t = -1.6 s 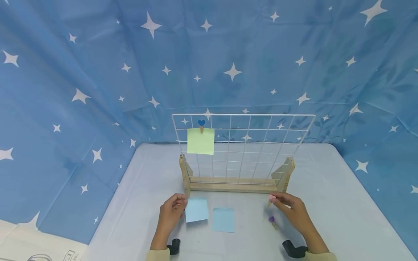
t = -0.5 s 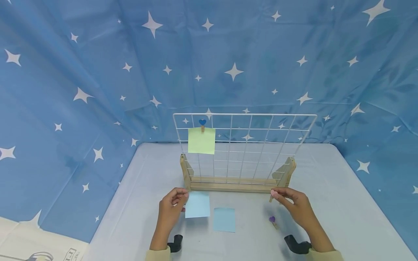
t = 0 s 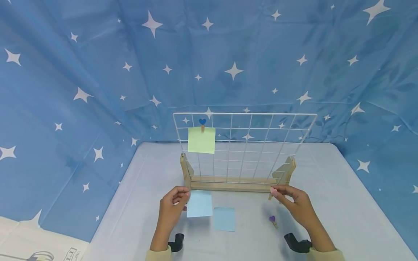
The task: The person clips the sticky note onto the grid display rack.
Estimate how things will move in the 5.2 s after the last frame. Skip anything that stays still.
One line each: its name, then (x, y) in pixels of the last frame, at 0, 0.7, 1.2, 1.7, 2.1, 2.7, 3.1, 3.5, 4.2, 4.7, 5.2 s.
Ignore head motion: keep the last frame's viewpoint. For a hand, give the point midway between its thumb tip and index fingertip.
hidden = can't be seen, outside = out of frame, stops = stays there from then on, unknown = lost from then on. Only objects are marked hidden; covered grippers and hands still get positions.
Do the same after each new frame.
light blue sticky note: (200, 204) (202, 203) (203, 200) (208, 199) (211, 199) (213, 198) (215, 196) (215, 194) (217, 191) (220, 189) (222, 187)
pink heart clothespin: (272, 194) (272, 191) (272, 190) (270, 188) (267, 188) (264, 186) (263, 185) (263, 183) (262, 179) (261, 176) (262, 174)
left hand: (193, 193) (195, 191) (196, 190) (200, 189) (203, 189) (207, 187) (207, 185) (207, 182) (209, 179) (211, 177) (213, 175)
right hand: (276, 191) (275, 188) (275, 188) (272, 186) (269, 187) (267, 187) (267, 186) (266, 183) (266, 179) (265, 177) (265, 173)

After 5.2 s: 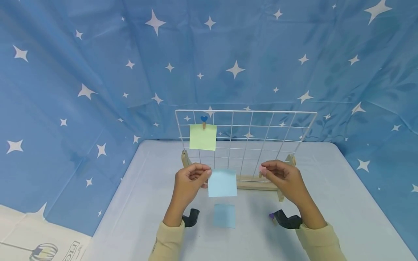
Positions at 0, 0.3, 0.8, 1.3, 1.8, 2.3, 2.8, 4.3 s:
light blue sticky note: (223, 183) (224, 181) (226, 176) (225, 172) (227, 169) (227, 166) (230, 163) (233, 154)
pink heart clothespin: (262, 172) (262, 170) (261, 169) (262, 165) (262, 162) (262, 160) (262, 158) (262, 147)
left hand: (214, 171) (216, 168) (217, 165) (217, 161) (218, 156) (219, 154) (222, 151) (226, 142)
right hand: (266, 171) (266, 169) (265, 168) (267, 163) (267, 160) (267, 158) (266, 156) (266, 145)

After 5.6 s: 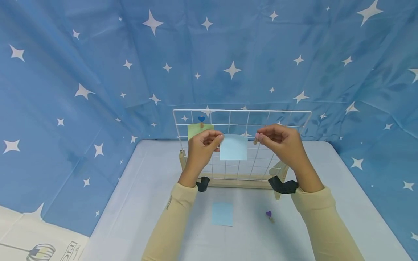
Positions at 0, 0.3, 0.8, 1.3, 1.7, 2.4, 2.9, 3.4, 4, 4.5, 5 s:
light blue sticky note: (234, 148) (235, 146) (236, 143) (237, 142) (238, 139) stops
pink heart clothespin: (257, 138) (257, 137) (254, 134) (251, 131) (249, 128) (243, 124) (239, 122) stops
left hand: (226, 136) (227, 135) (229, 132) (229, 130) (230, 128) (230, 126) (231, 126) (230, 128) (226, 135) (225, 142) (224, 150)
right hand: (262, 136) (261, 134) (259, 132) (256, 129) (253, 125) (249, 121) (242, 119) (247, 120) (254, 124) (254, 136) (258, 145)

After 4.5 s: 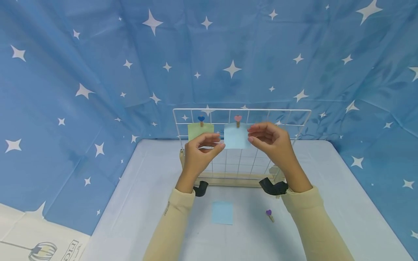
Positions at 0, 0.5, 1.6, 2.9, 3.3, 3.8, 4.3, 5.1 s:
left hand: (225, 141) (224, 148) (222, 159) (219, 172) (219, 177) (218, 181) (217, 187) (217, 191)
right hand: (254, 135) (258, 144) (268, 155) (270, 170) (271, 174) (272, 179) (272, 184) (271, 190)

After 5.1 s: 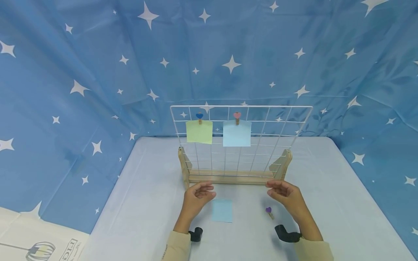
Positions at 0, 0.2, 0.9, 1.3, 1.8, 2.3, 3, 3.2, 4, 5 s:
light blue sticky note: (223, 211) (223, 211) (223, 211) (223, 211) (223, 211) (223, 211) (223, 209) (223, 208) (225, 197) (227, 195)
purple heart clothespin: (270, 212) (270, 212) (270, 212) (270, 212) (270, 212) (269, 211) (271, 203) (271, 199) (273, 188) (276, 183)
left hand: (216, 189) (217, 190) (219, 193) (217, 195) (217, 198) (217, 201) (216, 202) (216, 202) (217, 191) (220, 186)
right hand: (271, 188) (272, 191) (273, 195) (273, 201) (271, 207) (270, 212) (274, 203) (275, 197) (277, 188) (280, 183)

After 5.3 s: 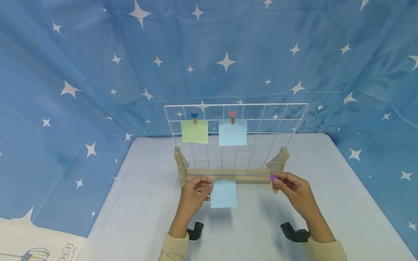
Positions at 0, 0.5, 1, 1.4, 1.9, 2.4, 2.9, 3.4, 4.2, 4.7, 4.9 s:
light blue sticky note: (224, 194) (224, 194) (224, 195) (228, 193) (234, 190) (239, 187) (244, 184) (246, 182) (251, 171) (254, 167) (255, 165)
purple heart clothespin: (272, 181) (272, 181) (273, 181) (274, 181) (275, 180) (278, 175) (278, 171) (279, 171) (280, 165) (283, 160) (284, 158)
left hand: (216, 185) (217, 185) (217, 184) (221, 183) (227, 181) (232, 176) (236, 173) (238, 171) (243, 160) (245, 156) (246, 154)
right hand: (277, 180) (277, 180) (278, 179) (279, 179) (281, 179) (283, 175) (284, 172) (285, 171) (286, 164) (289, 159) (290, 157)

